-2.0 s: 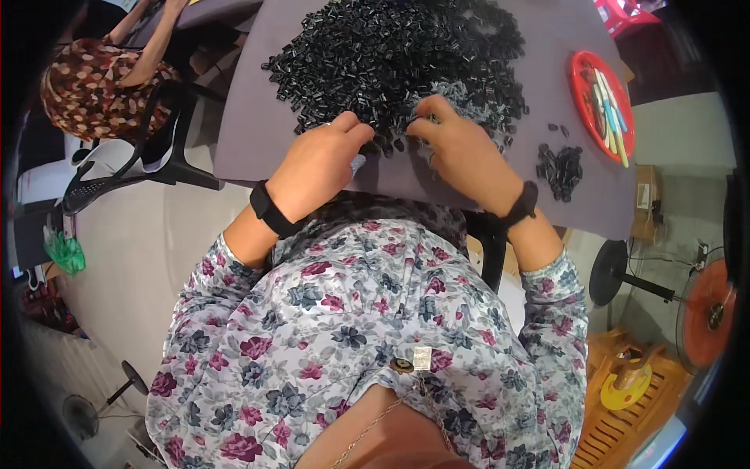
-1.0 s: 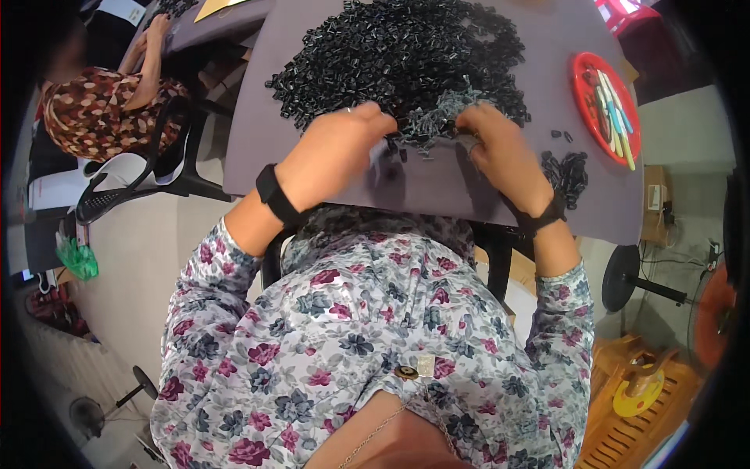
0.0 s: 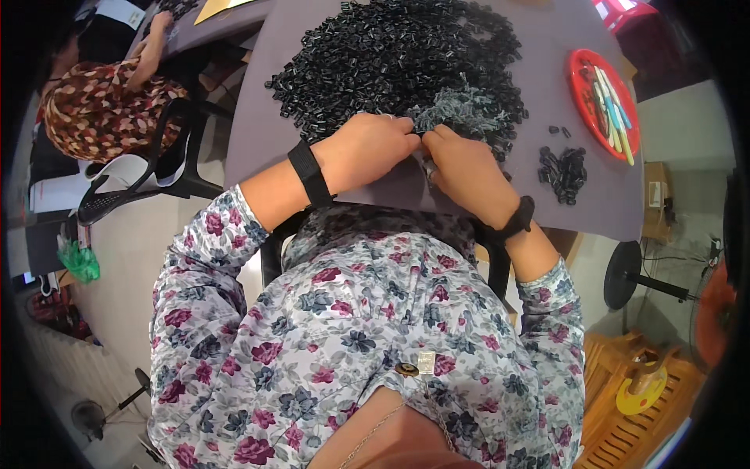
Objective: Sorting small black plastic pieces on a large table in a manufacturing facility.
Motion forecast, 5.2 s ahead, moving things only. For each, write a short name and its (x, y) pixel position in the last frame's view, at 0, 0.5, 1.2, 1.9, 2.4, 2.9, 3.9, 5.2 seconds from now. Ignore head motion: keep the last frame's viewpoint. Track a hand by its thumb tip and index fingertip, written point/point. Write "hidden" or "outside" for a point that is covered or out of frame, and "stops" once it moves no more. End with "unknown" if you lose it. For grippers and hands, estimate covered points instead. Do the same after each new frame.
small black plastic piece: (417, 141) (409, 151) (416, 153) (364, 122) (356, 131) (318, 113) (352, 127) (431, 138)
small grey plastic pin: (423, 141) (416, 151) (420, 153) (369, 121) (360, 131) (324, 110) (358, 126) (435, 138)
left hand: (386, 152)/(400, 146) (395, 161)/(404, 151) (406, 161)/(413, 151) (350, 134)/(359, 120) (349, 139)/(353, 130) (307, 120)/(314, 113) (345, 133)/(351, 125) (419, 144)/(429, 137)
right hand: (436, 164)/(433, 151) (430, 162)/(424, 149) (434, 164)/(422, 139) (441, 139)/(437, 117) (414, 161)/(401, 147) (355, 185)/(346, 174) (460, 164)/(442, 148) (458, 155)/(442, 130)

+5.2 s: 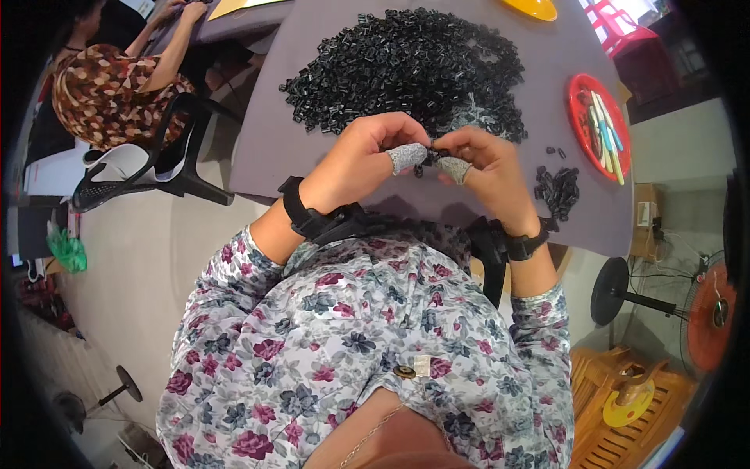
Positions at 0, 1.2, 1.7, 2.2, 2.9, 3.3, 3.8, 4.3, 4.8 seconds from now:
left hand: (414, 155)/(424, 149) (416, 153)/(424, 144) (416, 158)/(422, 149) (415, 159)/(423, 154) (415, 158)/(423, 153) (418, 166)/(427, 149) (417, 165)/(426, 141) (420, 172)/(433, 145) (419, 175)/(432, 142)
right hand: (450, 168)/(437, 143) (440, 153)/(434, 143) (438, 150)/(436, 148) (436, 154)/(431, 157) (442, 151)/(436, 152) (432, 165)/(426, 156) (434, 182)/(416, 151) (436, 184)/(422, 157) (430, 190)/(423, 162)

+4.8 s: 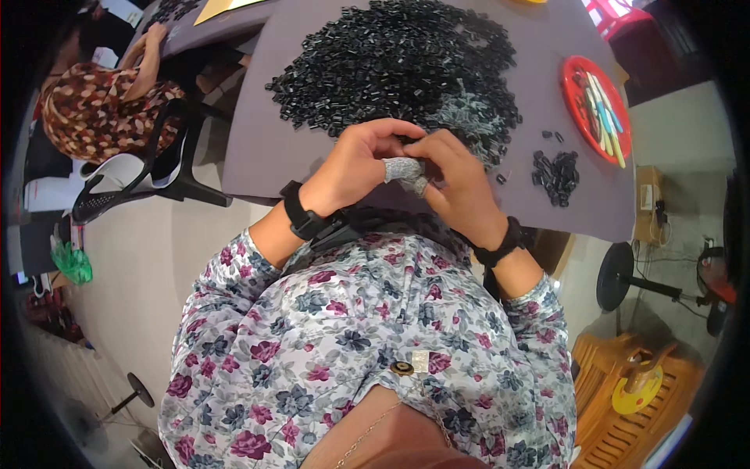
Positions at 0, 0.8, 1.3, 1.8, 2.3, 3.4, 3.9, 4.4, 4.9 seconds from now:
left hand: (409, 165)/(421, 131) (418, 203)/(442, 172) (468, 170)/(495, 160) (453, 165)/(462, 162) (469, 176)/(481, 171) (449, 164)/(456, 161) (431, 155)/(444, 152) (394, 154)/(407, 147) (406, 150)/(430, 140)
right hand: (421, 179)/(412, 152) (426, 217)/(435, 205) (547, 170)/(549, 148) (496, 186)/(493, 171) (506, 181)/(501, 166) (493, 191)/(490, 177) (492, 190)/(491, 177) (464, 177)/(454, 161) (481, 186)/(477, 171)

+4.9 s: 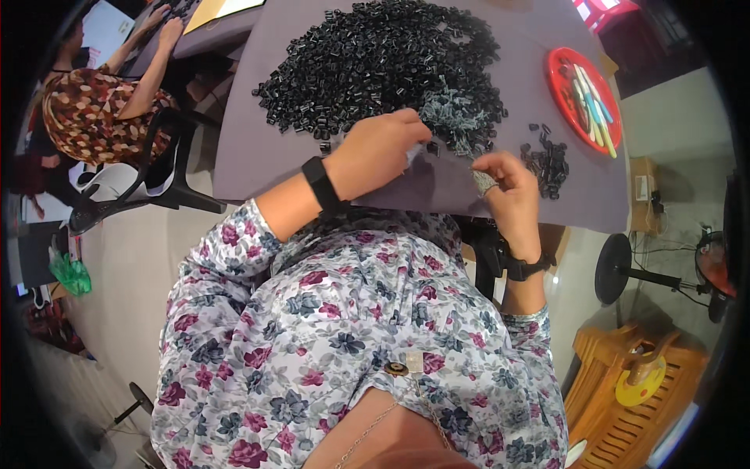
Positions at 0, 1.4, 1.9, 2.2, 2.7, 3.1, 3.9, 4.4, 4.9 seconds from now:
small black plastic piece: hidden hidden hidden hidden hidden hidden (408, 157) (411, 148) (402, 139)
left hand: (402, 150)/(425, 138) (380, 143)/(395, 133) (409, 129)/(434, 118) (366, 123)/(387, 115) (377, 132)/(400, 123) (378, 140)/(398, 133) (395, 158)/(413, 150) (398, 147)/(409, 141) (383, 142)/(400, 135)
right hand: (479, 183)/(474, 168) (469, 186)/(465, 173) (469, 184)/(464, 172) (465, 183)/(463, 172) (471, 184)/(465, 171) (469, 185)/(465, 172) (422, 162)/(413, 148) (420, 159)/(418, 140) (416, 152)/(403, 130)

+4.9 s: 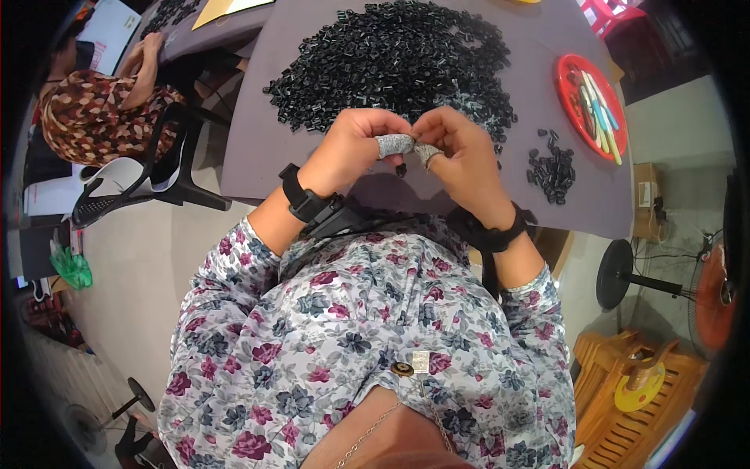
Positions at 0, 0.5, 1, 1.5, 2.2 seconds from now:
small black plastic piece: (414, 141) (392, 134) (393, 138) (412, 147) (414, 157)
small black plastic piece: (401, 170) (401, 170) (402, 171) (423, 152) (419, 159)
left hand: (395, 143)/(412, 137) (381, 134)/(391, 128) (381, 137)/(390, 132) (400, 148)/(408, 142) (404, 158)/(414, 145)
right hand: (427, 154)/(416, 132) (424, 157)/(415, 142) (417, 176)/(406, 161) (433, 158)/(425, 148) (431, 169)/(417, 153)

